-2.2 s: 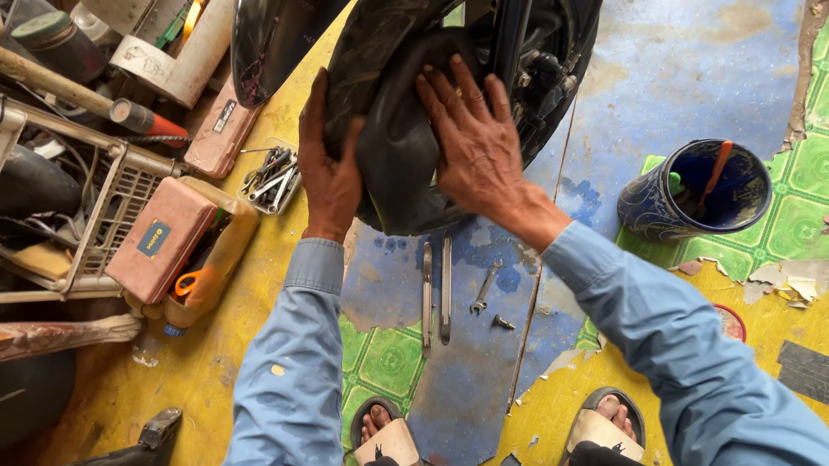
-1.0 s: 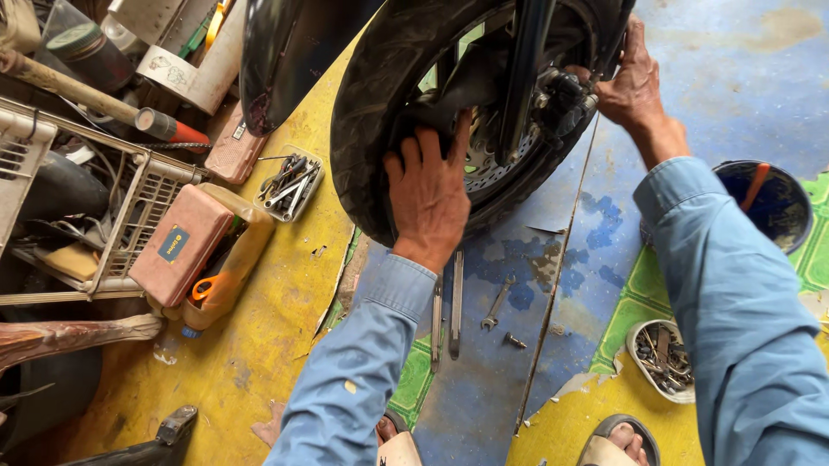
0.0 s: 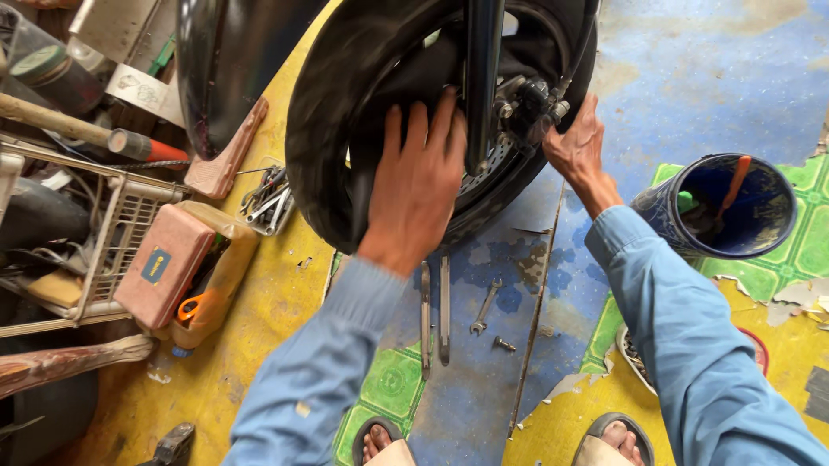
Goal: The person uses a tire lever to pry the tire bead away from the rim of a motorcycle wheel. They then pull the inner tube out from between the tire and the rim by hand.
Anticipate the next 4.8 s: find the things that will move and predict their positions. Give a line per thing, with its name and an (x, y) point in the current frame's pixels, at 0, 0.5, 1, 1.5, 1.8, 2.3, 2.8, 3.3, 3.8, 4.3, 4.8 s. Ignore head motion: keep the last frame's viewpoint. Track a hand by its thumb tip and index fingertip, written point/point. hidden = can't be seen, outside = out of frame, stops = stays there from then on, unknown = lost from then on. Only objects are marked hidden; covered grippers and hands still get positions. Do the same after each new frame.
black rubber inner tube: (408, 91) (391, 83) (365, 201) (365, 201) (365, 201) (365, 201) (365, 201) (365, 201) (336, 202) (331, 198) (305, 229)
motorcycle wheel with black tire: (440, 110) (445, 112) (439, 120) (443, 121) (443, 128) (445, 128) (443, 130) (444, 127) (447, 130) (451, 127) (445, 133)
left hand: (440, 160)/(450, 114) (384, 141)/(398, 109) (389, 269)/(393, 235) (399, 255)/(402, 245) (397, 256)/(397, 246) (402, 257)/(400, 245) (397, 257)/(403, 245) (397, 255)/(400, 248) (404, 255)/(403, 250) (409, 256)/(406, 258) (396, 256)/(412, 238)
right hand: (547, 114)/(573, 94) (510, 162)/(527, 177) (419, 267)/(412, 227) (419, 261)/(420, 231) (411, 266)/(415, 241) (413, 267)/(421, 245) (423, 244)/(425, 228) (427, 218)/(431, 219) (434, 208)/(436, 209) (450, 209)/(453, 210) (472, 208)/(472, 211)

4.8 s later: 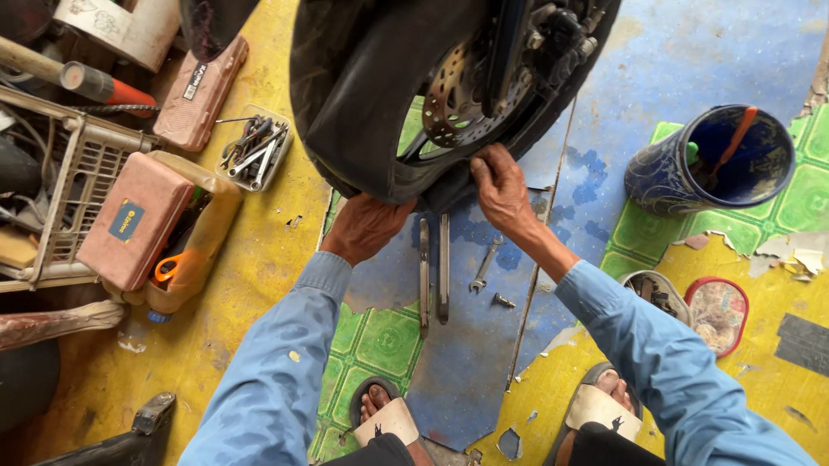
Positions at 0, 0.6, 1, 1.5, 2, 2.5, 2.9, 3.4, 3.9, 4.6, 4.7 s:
black rubber inner tube: (369, 110) (430, 84) (406, 87) (429, 116) (418, 132) (431, 131) (398, 151) (430, 144) (501, 127) (476, 128) (440, 124)
motorcycle wheel with black tire: (451, 78) (447, 74) (448, 76) (441, 84) (438, 90) (439, 85) (441, 87) (439, 89) (437, 87) stops
left hand: (394, 210)/(412, 191) (378, 177)/(374, 163) (405, 233)/(405, 220) (447, 226)/(459, 203) (428, 203)/(426, 172) (420, 214)/(425, 191) (412, 225)/(423, 199) (384, 219)/(396, 193) (381, 205)/(393, 176) stops
right hand: (476, 160)/(475, 163) (483, 190)/(486, 144) (484, 190)/(490, 154) (450, 191)/(450, 184) (442, 210)/(432, 167) (418, 184)/(414, 168) (418, 170)/(418, 164) (421, 156)/(404, 159) (416, 177)/(418, 169) (463, 185)/(466, 165) (459, 169)/(465, 146)

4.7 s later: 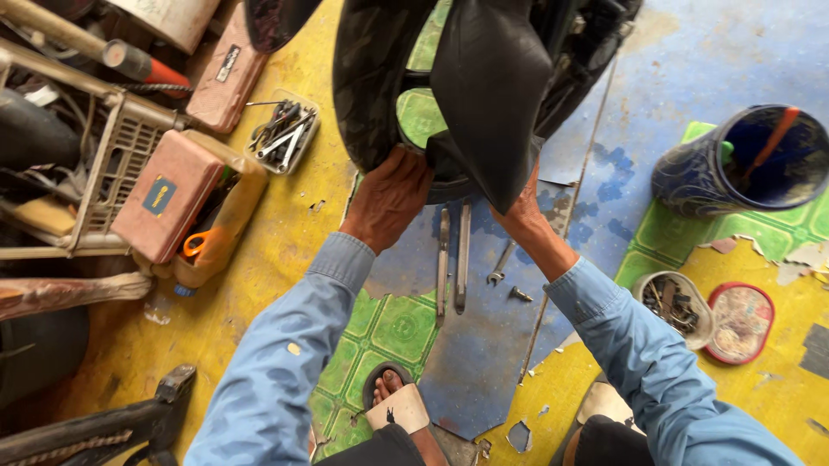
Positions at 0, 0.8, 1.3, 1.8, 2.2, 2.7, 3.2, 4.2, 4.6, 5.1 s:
black rubber inner tube: (492, 97) (446, 121) (420, 123) (447, 126) (461, 125) (440, 120) (430, 114) (431, 119) (434, 124) (429, 118)
motorcycle wheel with black tire: (473, 71) (472, 78) (456, 84) (469, 82) (472, 89) (453, 83) (443, 78) stops
steel tire lever: (462, 259) (462, 259) (462, 259) (462, 259) (462, 259) (462, 251) (526, 167) (495, 154) (535, 219) (497, 284)
left hand: (411, 194)/(422, 164) (493, 218)/(494, 183) (467, 206)/(469, 188) (472, 210)/(472, 191) (474, 209)/(473, 188) (471, 212)/(472, 189) (469, 212)/(472, 186) (465, 220)/(469, 190) (462, 223)/(467, 191) (457, 219)/(463, 184)
right hand: (484, 159)/(492, 136) (497, 189)/(497, 163) (486, 185)/(490, 178) (483, 192)/(479, 177) (482, 237)/(485, 213) (455, 266)/(465, 269) (529, 203)/(522, 181) (497, 164)/(485, 148) (547, 233)/(546, 228) (491, 203)/(489, 170)

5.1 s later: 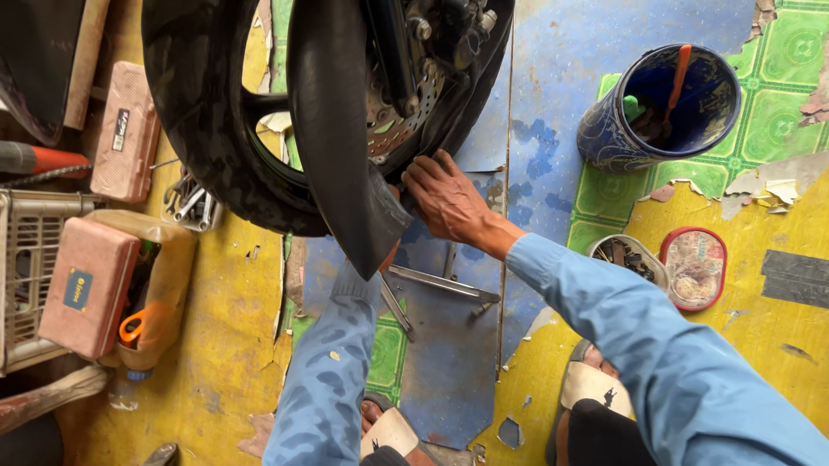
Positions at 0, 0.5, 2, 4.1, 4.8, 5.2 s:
black rubber inner tube: (334, 136) (334, 145) (319, 136) (283, 187) (413, 164) (338, 180)
left hand: (393, 228)/(388, 193) (394, 232)/(388, 195) (415, 220)/(399, 176) (349, 193)/(337, 183) (494, 220)/(509, 185) (428, 244)/(427, 220)
right hand: (420, 205)/(409, 173) (395, 190)/(409, 191) (420, 217)/(412, 185) (615, 16)/(618, 29) (539, 166)/(506, 117) (439, 250)/(423, 196)

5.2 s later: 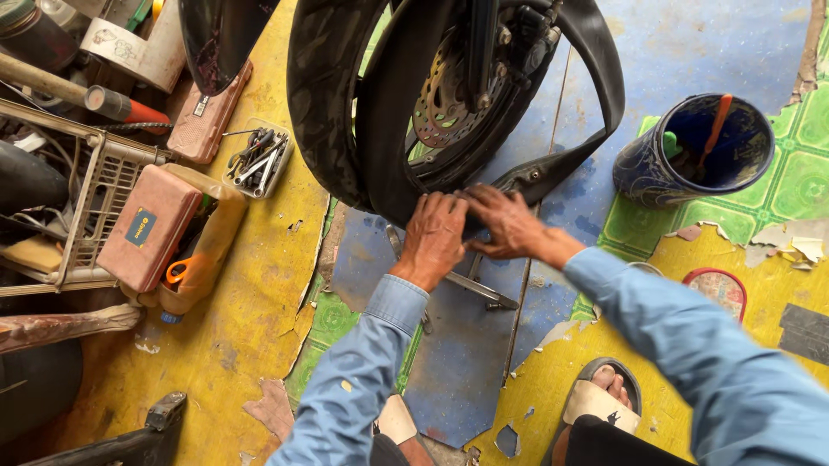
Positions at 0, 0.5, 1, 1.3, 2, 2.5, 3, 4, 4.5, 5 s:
black rubber inner tube: (395, 162) (384, 156) (358, 145) stops
motorcycle wheel with black tire: (425, 84) (426, 88) (420, 94) (422, 96) (419, 101) (418, 100) (424, 96) stops
left hand: (462, 235)/(465, 212) (443, 212)/(438, 183) (430, 213)/(417, 182) (437, 219)/(427, 192) (429, 224)/(431, 215) (429, 223)/(431, 217) (448, 218)/(445, 212) (429, 223)/(427, 209) (416, 220)/(416, 221) (422, 218)/(422, 211)
right hand: (468, 248)/(462, 196) (474, 195)/(465, 170) (459, 203)/(455, 166) (463, 214)/(465, 182) (442, 231)/(429, 206) (491, 200)/(495, 184) (476, 213)/(475, 196) (474, 205)/(477, 191) (448, 226)/(435, 202) (485, 202)/(489, 189)

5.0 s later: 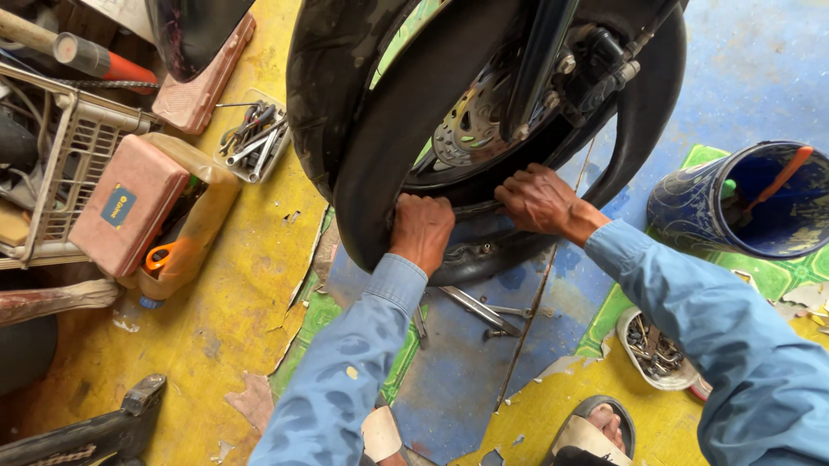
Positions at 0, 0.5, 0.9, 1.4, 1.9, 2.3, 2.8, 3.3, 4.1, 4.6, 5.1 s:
left hand: (434, 222)/(435, 215) (435, 224)/(438, 216) (436, 228)/(439, 218) (439, 233)/(436, 218) (422, 226)/(420, 228) (424, 220)/(420, 221) (433, 235)/(433, 217) (429, 223)/(429, 219) (444, 226)/(443, 216) (429, 220)/(427, 222) (434, 231)/(430, 218)
right hand: (503, 210)/(509, 197) (453, 229)/(451, 218) (465, 233)/(461, 211) (486, 219)/(484, 202) (437, 238)/(418, 212) (469, 226)/(464, 199) (494, 214)/(499, 202) (442, 238)/(437, 215) (476, 225)/(476, 209) (456, 236)/(455, 210) (498, 208)/(507, 192)

